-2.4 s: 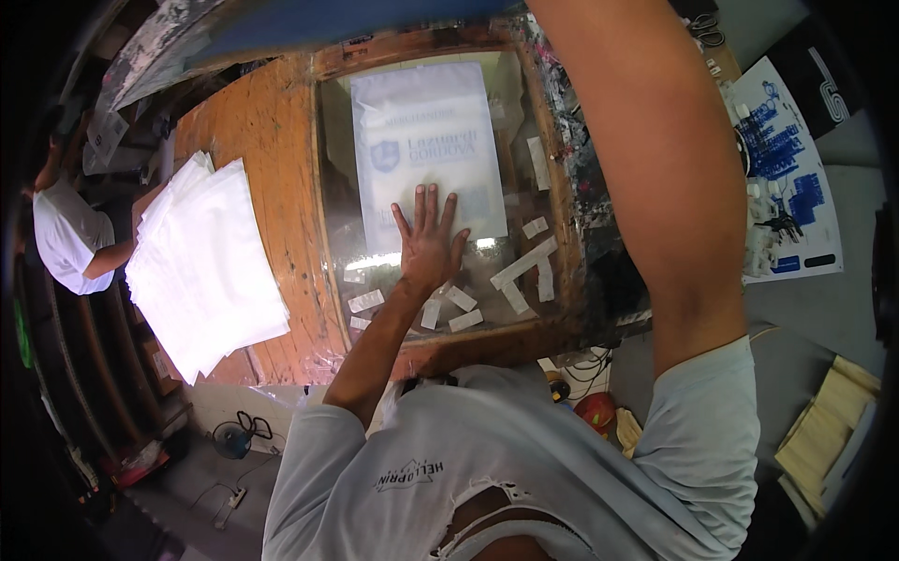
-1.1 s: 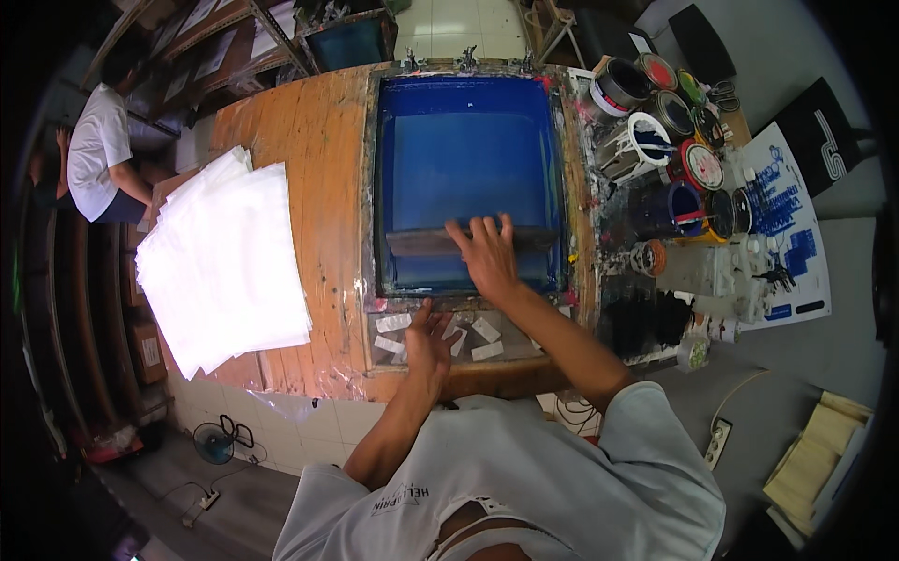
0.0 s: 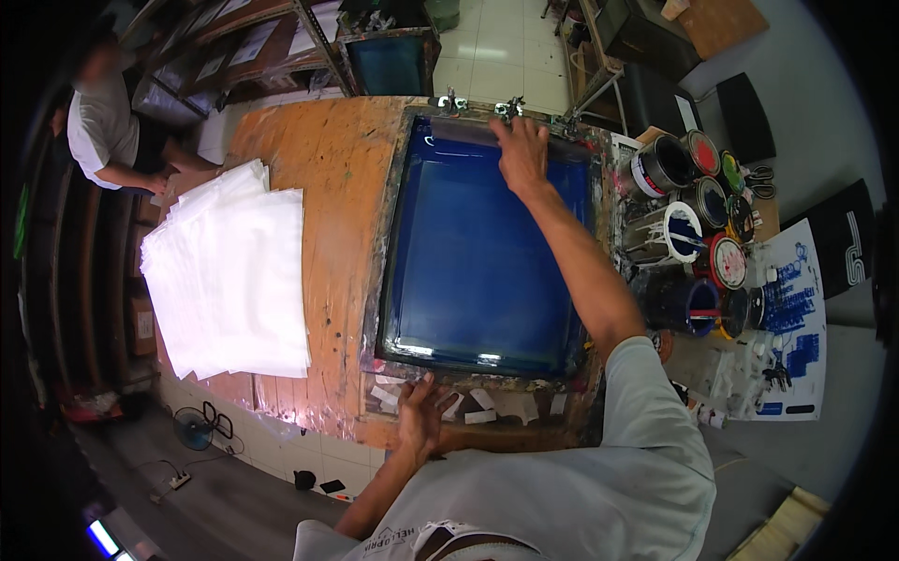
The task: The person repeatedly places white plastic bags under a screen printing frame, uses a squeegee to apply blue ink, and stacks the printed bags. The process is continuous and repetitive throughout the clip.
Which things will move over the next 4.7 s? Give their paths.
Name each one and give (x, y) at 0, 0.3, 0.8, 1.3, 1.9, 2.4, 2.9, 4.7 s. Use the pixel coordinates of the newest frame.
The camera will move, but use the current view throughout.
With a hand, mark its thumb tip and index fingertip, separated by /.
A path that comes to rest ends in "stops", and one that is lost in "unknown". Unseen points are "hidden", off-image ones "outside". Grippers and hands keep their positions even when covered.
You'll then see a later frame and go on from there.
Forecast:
screen printing frame with blue mesh: (486, 252) (486, 257) (498, 257) (557, 149) (508, 78) (530, 91) (527, 93) (482, 151)
squeegee: (506, 139) (505, 176) (487, 352) (480, 50) hidden hidden hidden hidden
white plastic bag: hidden hidden hidden (486, 253) (454, 234) (237, 227) (237, 227) hidden
white plastic bag: (242, 285) (242, 285) (242, 285) (242, 285) (242, 285) (242, 285) (272, 296) (487, 256)
left hand: (425, 375)/(426, 378) (430, 372)/(428, 371) (415, 374)/(422, 353) (434, 154)/(426, 137) (351, 163)/(349, 165) (191, 287)/(179, 285) (355, 345)/(338, 330) (496, 335)/(497, 299)
right hand: (507, 143)/(493, 123) (506, 185)/(497, 159) (451, 350)/(465, 315) outside/(559, 85) outside outside outside outside/(525, 7)

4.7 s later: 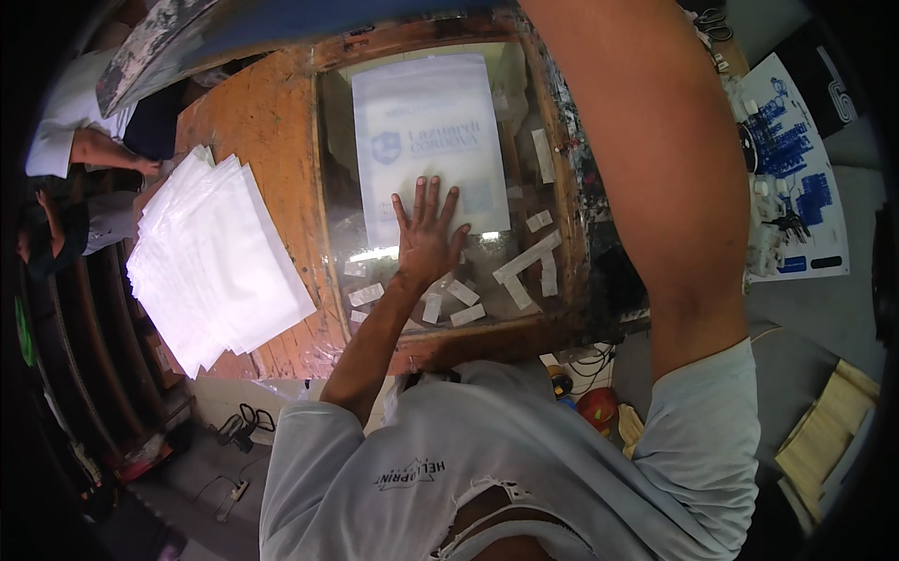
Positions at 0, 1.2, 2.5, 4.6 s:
screen printing frame with blue mesh: (316, 17) (431, 138) (422, 150) hidden
squeegee: hidden (440, 220) (423, 31) hidden
white plastic bag: (428, 147) hidden hidden (238, 197)
left hand: (465, 228)/(454, 189) (391, 266)/(407, 266) (397, 289)/(398, 288) (170, 223)/(170, 225)

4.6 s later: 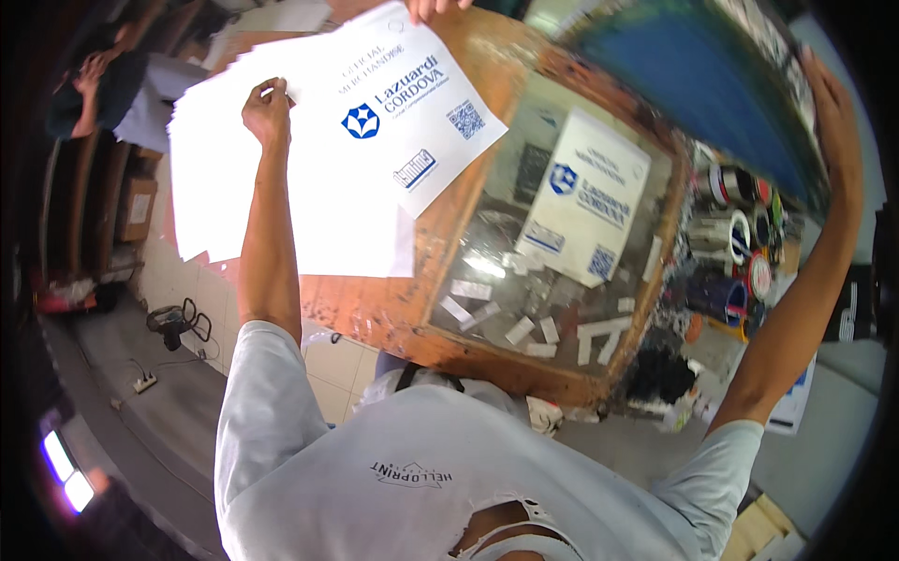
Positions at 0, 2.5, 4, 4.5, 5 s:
screen printing frame with blue mesh: hidden (718, 121) (600, 195) (586, 194) (579, 194)
squeegee: hidden hidden (571, 265) (564, 259) (603, 129)
white plastic bag: (344, 217) (582, 198) hidden hidden hidden
left hand: (283, 78)/(277, 82) (560, 275)/(569, 243) (505, 276)/(508, 272) (502, 279)/(493, 273) (500, 290)/(500, 293)

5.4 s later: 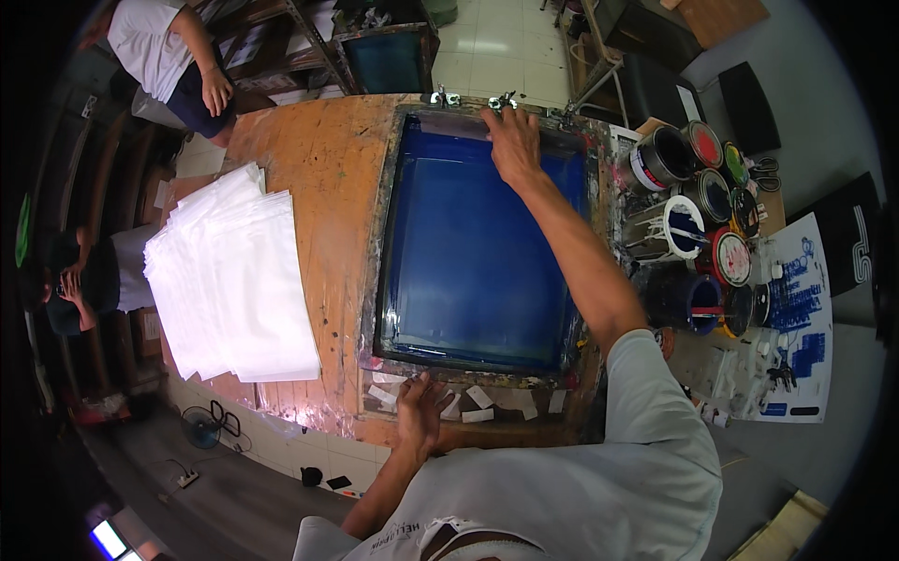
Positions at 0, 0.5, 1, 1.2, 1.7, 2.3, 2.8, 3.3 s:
screen printing frame with blue mesh: (483, 250) (482, 254) (487, 263) (500, 251) (483, 92) (507, 60) (523, 89) (500, 104)
squeegee: (499, 132) (506, 147) (486, 353) (510, 291) hidden hidden hidden hidden
white plastic bag: hidden hidden hidden (453, 387) (484, 253) (334, 226) (229, 252) (229, 252)
white plastic bag: (250, 288) (250, 288) (250, 288) (250, 288) (250, 288) (250, 288) (250, 288) (256, 307)
left hand: (421, 376)/(422, 376) (425, 376)/(420, 376) (404, 379)/(409, 358) (363, 338)/(372, 313) (436, 160)/(435, 156) (243, 208)/(246, 209) (291, 349)/(272, 331) (334, 354)/(316, 344)
right hand: (496, 135)/(484, 114) (503, 155)/(495, 130) (454, 353)/(466, 323) (432, 288)/(480, 236) outside/(530, 6) outside outside outside

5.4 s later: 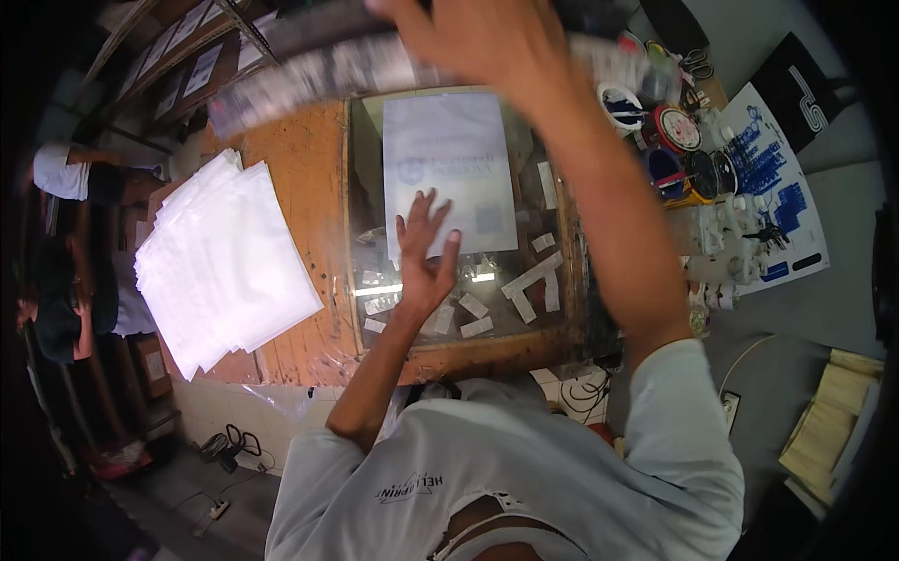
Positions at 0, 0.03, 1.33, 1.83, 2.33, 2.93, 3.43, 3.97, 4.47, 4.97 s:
screen printing frame with blue mesh: (428, 42) (437, 75) (446, 169) (447, 170) (445, 161) (365, 111) (393, 45) outside (441, 7) outside
squeegee: (442, 14) (444, 51) (440, 101) (443, 73) (450, 139) hidden hidden hidden hidden hidden
white plastic bag: (448, 174) (448, 174) (448, 174) (448, 174) (448, 174) (448, 174) (451, 179) (277, 165) (163, 229) (163, 229)
white plastic bag: (246, 259) (246, 259) (246, 259) (246, 259) (246, 259) (246, 259) (246, 259) (246, 259) (250, 275) (303, 252)
left hand: (455, 237)/(442, 200) (443, 243)/(427, 205) (409, 285)/(420, 289) (415, 294)/(414, 301) (412, 284)/(412, 283) (350, 155)/(360, 143) (388, 103)/(379, 98) (210, 189)/(211, 195) (311, 286)/(294, 284) (356, 256)/(331, 245)
right hand: outside/(415, 4) (381, 38)/(417, 37) (437, 108)/(420, 80) (446, 78)/(427, 61) (458, 142)/(441, 122) (394, 38)/(451, 51) unknown

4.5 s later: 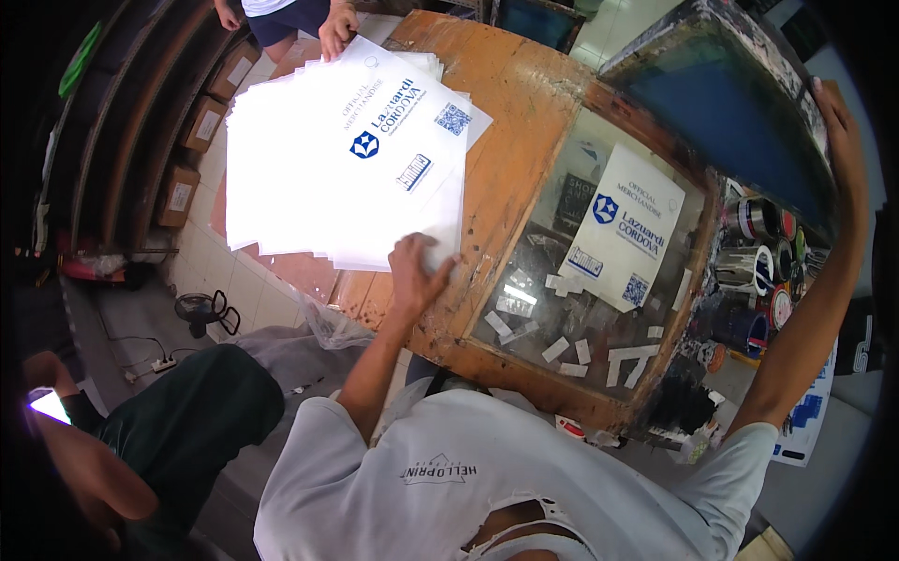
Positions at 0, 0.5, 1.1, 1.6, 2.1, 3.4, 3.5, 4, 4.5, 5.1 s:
screen printing frame with blue mesh: (723, 119) (750, 131) (740, 138) hidden hidden (625, 221) (623, 222) (618, 223) (624, 222) (675, 222)
squeegee: hidden hidden hidden hidden hidden (615, 251) (626, 222) (653, 151) (670, 145) (659, 297)
white plastic bag: (400, 203) (478, 220) (576, 227) (645, 235) (640, 238) hidden hidden hidden hidden hidden
left hand: (441, 247)/(425, 234) (504, 249)/(485, 222) unknown
right hand: (816, 84)/(809, 85) (810, 82)/(806, 101) (805, 87)/(787, 86) unknown

